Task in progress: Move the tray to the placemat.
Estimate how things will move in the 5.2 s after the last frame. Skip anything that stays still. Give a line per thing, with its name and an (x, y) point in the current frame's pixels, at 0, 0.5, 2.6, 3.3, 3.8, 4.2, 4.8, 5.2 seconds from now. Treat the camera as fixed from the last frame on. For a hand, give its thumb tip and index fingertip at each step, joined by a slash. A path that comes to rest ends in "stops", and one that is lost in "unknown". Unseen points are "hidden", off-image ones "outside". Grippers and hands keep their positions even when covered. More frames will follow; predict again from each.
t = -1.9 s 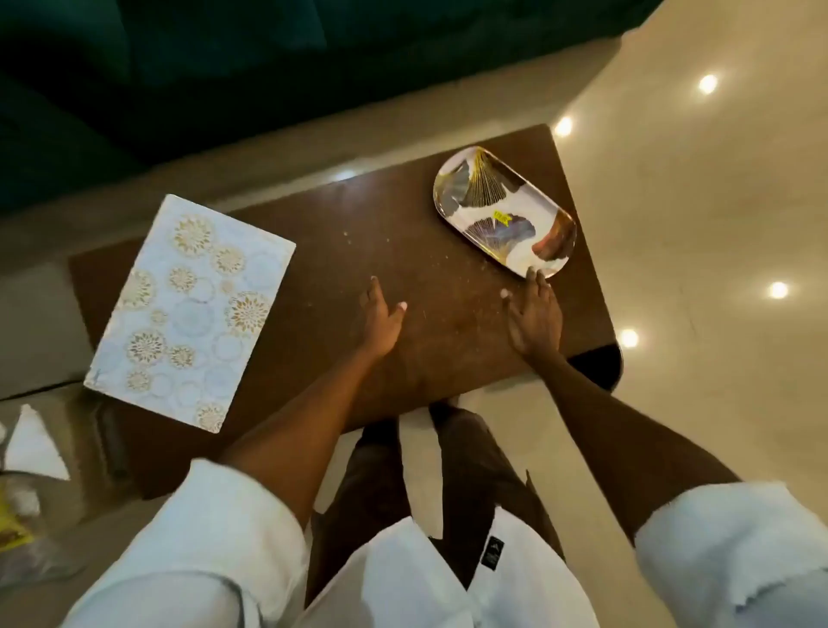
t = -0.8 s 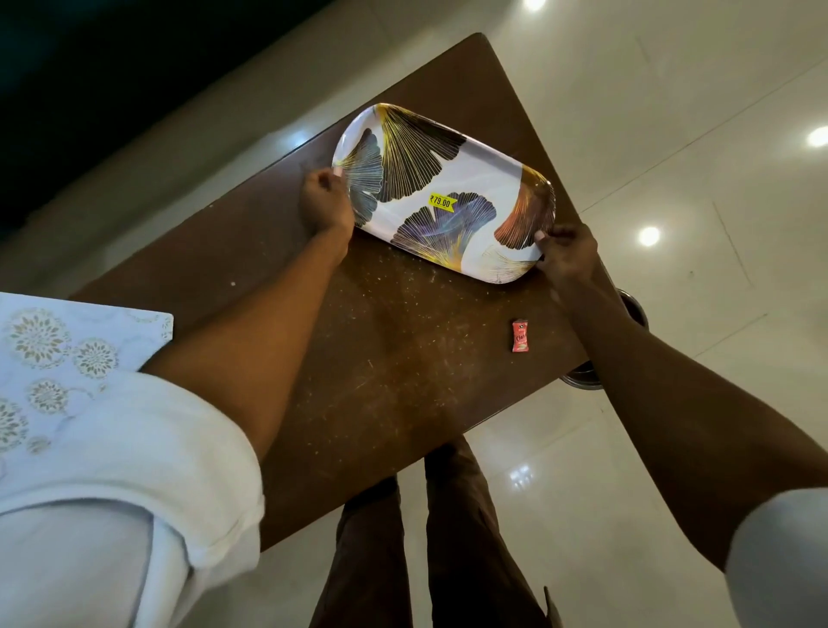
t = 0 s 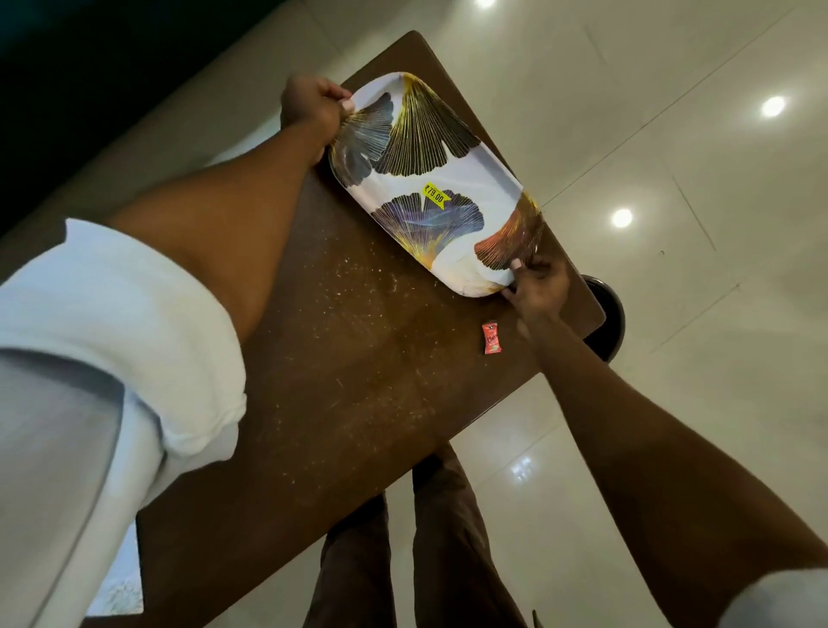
leaf-patterned tray: (435, 186) (455, 184) (358, 254) stops
white placemat with gold floral pattern: (119, 583) (119, 583) outside outside (128, 405) (200, 401) (215, 402) (225, 402)
left hand: (351, 110)/(350, 100) (382, 91)/(383, 81) (81, 563)/(24, 615) outside (61, 455)/(58, 452) (113, 465)/(111, 463) (127, 473)/(119, 472) (137, 475)/(129, 476)
right hand: (515, 265)/(530, 266) (516, 276)/(532, 279) outside (33, 344)/(22, 339) (280, 269)/(290, 251) (319, 287)/(330, 269) (329, 296)/(342, 280) (334, 301)/(344, 286)

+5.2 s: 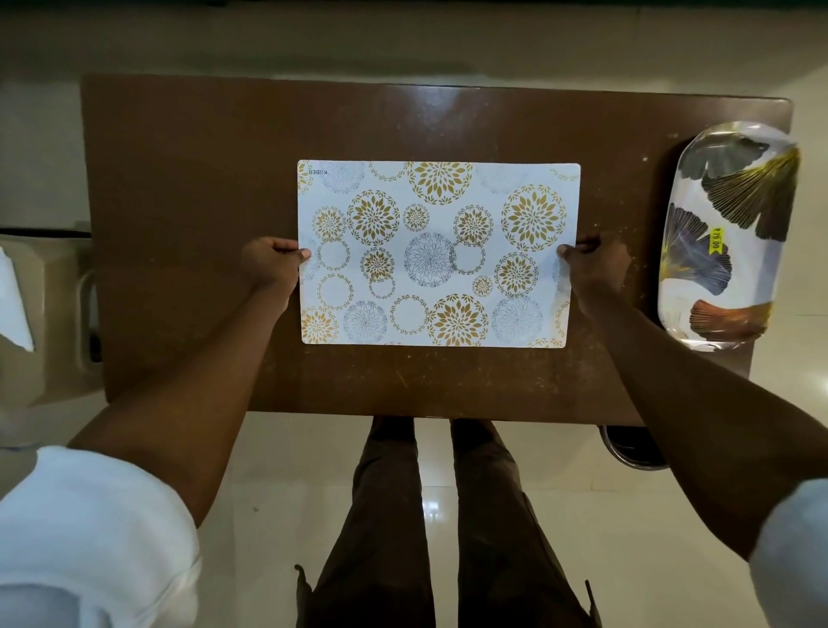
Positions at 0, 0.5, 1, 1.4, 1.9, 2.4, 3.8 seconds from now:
leaf-patterned tray: (727, 236) (727, 236) (727, 236) (727, 236) (727, 236) (727, 236) (777, 244)
left hand: (308, 255)/(298, 250) (309, 254)/(298, 250) (309, 255)/(299, 251) (310, 253)/(299, 249) (311, 254)/(298, 250) (523, 132)/(497, 122) (768, 155)/(761, 127)
right hand: (560, 247)/(576, 243) (559, 248)/(575, 243) (559, 250)/(577, 244) (560, 250)/(577, 244) (561, 249)/(577, 243) (686, 211)/(702, 219) (700, 349)/(695, 355)

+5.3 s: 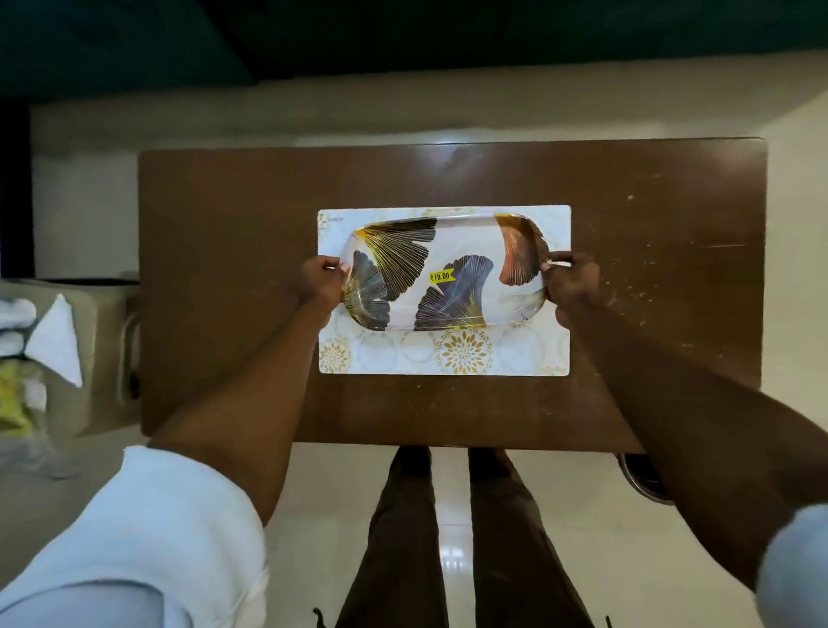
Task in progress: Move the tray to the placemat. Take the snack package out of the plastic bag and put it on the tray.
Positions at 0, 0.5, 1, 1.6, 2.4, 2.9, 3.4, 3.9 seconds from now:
leaf-patterned tray: (446, 272) (439, 291) (441, 295) (300, 359) stops
left hand: (344, 267)/(341, 269) (345, 279)/(342, 277) (348, 282)/(344, 280) (328, 259)/(329, 265) unknown
right hand: (544, 267)/(548, 259) (541, 296)/(545, 288) (542, 302)/(546, 293) (538, 259)/(550, 252) unknown

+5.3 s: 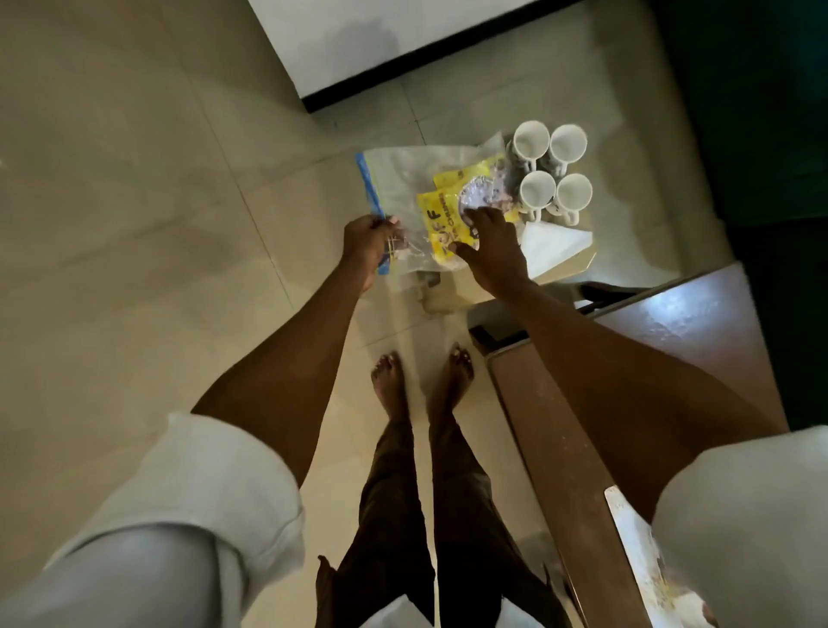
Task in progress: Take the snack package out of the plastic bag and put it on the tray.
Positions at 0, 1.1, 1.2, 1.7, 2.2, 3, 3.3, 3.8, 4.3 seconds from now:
clear zip bag with blue seal: (433, 210) hidden outside hidden hidden outside outside outside outside
yellow ZOFF snack packets: (466, 207) (692, 235) (678, 231) hidden outside outside outside outside outside

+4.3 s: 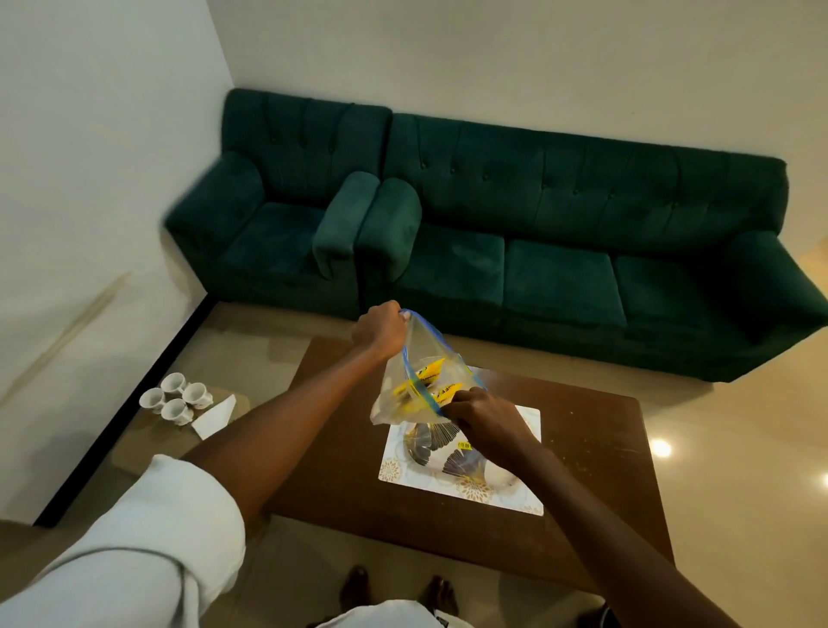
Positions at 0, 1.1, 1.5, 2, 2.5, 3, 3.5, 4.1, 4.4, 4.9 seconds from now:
clear zip bag with blue seal: (420, 373) (460, 445) (436, 460) (354, 433) (344, 420) (369, 410) (370, 415) (335, 384) (341, 345) (444, 304)
yellow ZOFF snack packets: (424, 386) (431, 438) (433, 456) (439, 395) (433, 427) (461, 455) (439, 429) (434, 438) stops
left hand: (404, 309)/(396, 320) (454, 397)/(450, 405) (406, 420)/(404, 430) (317, 419)/(318, 426) (307, 402)/(310, 411) (336, 399)/(337, 411) (337, 397)/(340, 405) (325, 342)/(326, 353) (305, 297)/(300, 312) (325, 276)/(351, 276)
right hand: (453, 414)/(439, 410) (445, 416)/(447, 430) (437, 446)/(443, 455) (442, 392)/(445, 389) (434, 409)/(438, 406) (452, 409)/(458, 388) (399, 407)/(394, 401) (379, 373)/(375, 360) (393, 324)/(395, 326) (520, 272)/(510, 271)

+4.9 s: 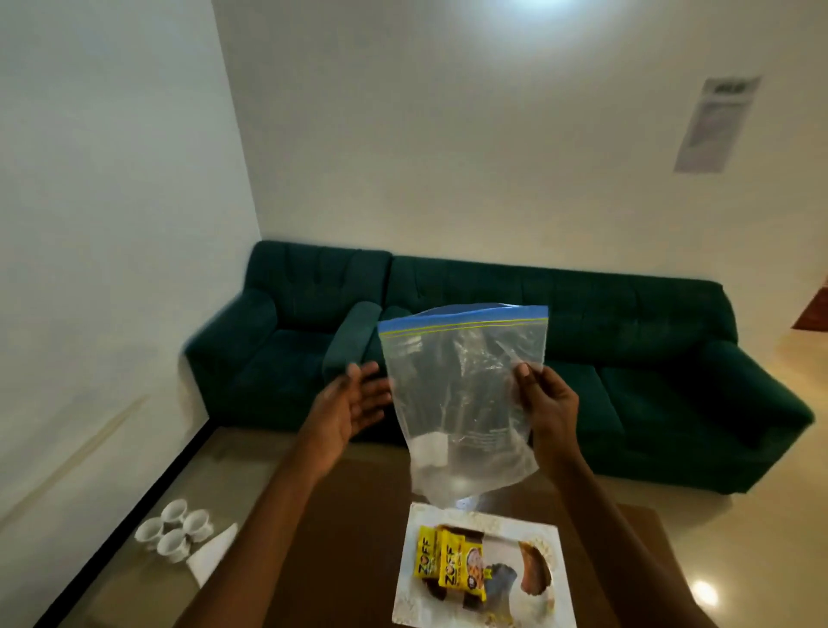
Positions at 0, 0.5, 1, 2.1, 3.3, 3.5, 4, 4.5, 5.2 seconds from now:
clear zip bag with blue seal: (466, 399) (501, 438) (497, 464) (460, 539) (475, 470) (472, 457) (479, 435) (487, 425) (521, 522)
left hand: (374, 378)/(389, 380) (442, 451)/(447, 453) (408, 443)/(427, 459) (446, 417)/(434, 432) (453, 470)/(450, 452) (449, 451)/(446, 437) (439, 422)/(451, 416) (504, 435)/(502, 418) (520, 538)/(533, 514)
right hand: (523, 369)/(515, 370) (570, 411)/(555, 421) (574, 426)/(582, 433) (435, 505)/(432, 476) (493, 478)/(483, 460) (491, 465)/(482, 445) (499, 431)/(492, 420) (511, 467)/(497, 433) (531, 530)/(538, 486)

